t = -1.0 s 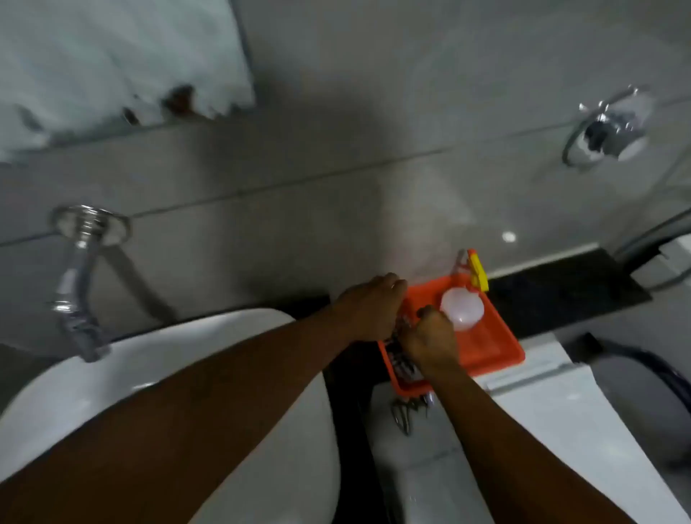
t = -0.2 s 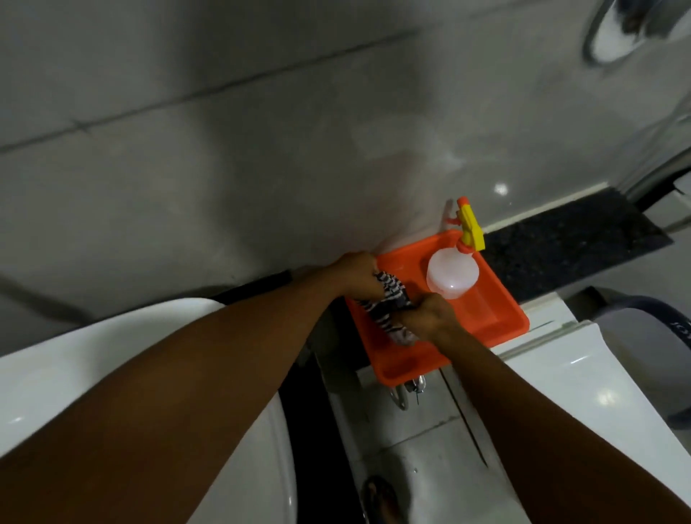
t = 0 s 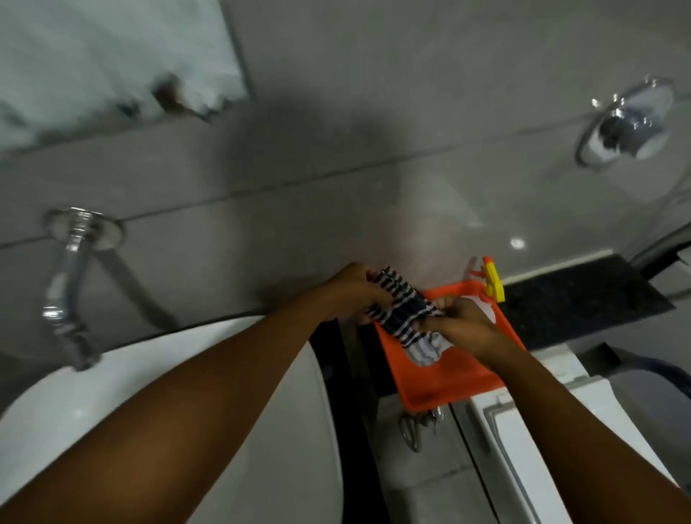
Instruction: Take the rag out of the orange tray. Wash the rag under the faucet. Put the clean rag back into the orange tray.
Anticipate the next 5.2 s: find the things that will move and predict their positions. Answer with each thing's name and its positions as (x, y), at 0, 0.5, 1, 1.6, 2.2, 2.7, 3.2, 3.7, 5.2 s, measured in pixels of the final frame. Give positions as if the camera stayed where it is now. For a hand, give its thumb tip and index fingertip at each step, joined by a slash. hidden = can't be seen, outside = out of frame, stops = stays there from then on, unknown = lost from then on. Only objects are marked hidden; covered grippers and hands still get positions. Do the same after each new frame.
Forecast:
black and white checkered rag: (407, 313) (77, 237) (46, 231) (92, 231) (64, 310) (99, 382) (68, 294) (76, 263) (415, 347)
left hand: (388, 305)/(383, 289) (5, 221)/(3, 231) (55, 229)/(60, 246) (84, 223)/(100, 232) (78, 315)/(39, 303) (65, 387)/(117, 355) (63, 299)/(42, 278) (82, 253)/(91, 265) (415, 323)/(406, 317)
right hand: (419, 329)/(421, 320) (110, 226)/(127, 206) (41, 183)/(82, 171) (177, 215)/(136, 171) (171, 212)/(128, 163) (173, 214)/(133, 165) (172, 215)/(132, 166) (175, 216)/(134, 167) (425, 362)/(423, 358)

